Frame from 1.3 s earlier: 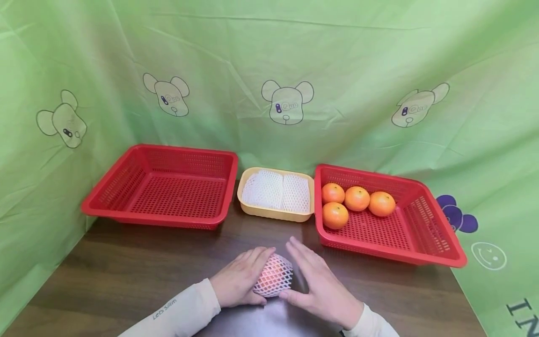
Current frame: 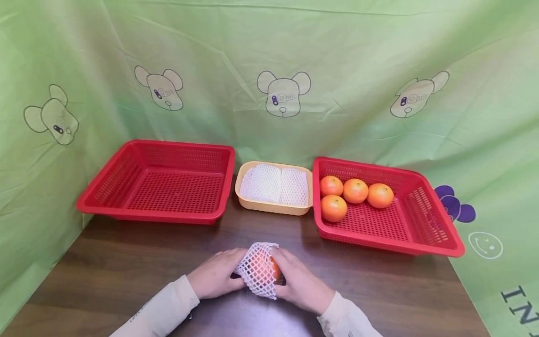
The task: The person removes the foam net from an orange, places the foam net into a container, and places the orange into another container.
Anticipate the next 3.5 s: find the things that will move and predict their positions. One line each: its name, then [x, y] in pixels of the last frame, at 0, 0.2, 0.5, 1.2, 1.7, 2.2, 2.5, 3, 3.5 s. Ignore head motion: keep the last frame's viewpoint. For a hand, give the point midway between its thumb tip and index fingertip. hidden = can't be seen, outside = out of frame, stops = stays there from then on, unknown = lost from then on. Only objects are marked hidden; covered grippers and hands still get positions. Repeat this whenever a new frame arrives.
orange: [265, 270] [268, 271] [287, 275] [292, 277] [294, 278] [308, 278] [326, 287] [371, 254] [370, 194]
white foam net: [258, 270] [258, 270] [264, 251] [293, 180] [295, 187] [294, 185] stops
left hand: [257, 270] [253, 270] [257, 240] [299, 162] [308, 182] [310, 184] [337, 203] [341, 213] unknown
right hand: [276, 271] [278, 274] [289, 278] [293, 281] [295, 282] [308, 283] [327, 291] [375, 255] [379, 196]

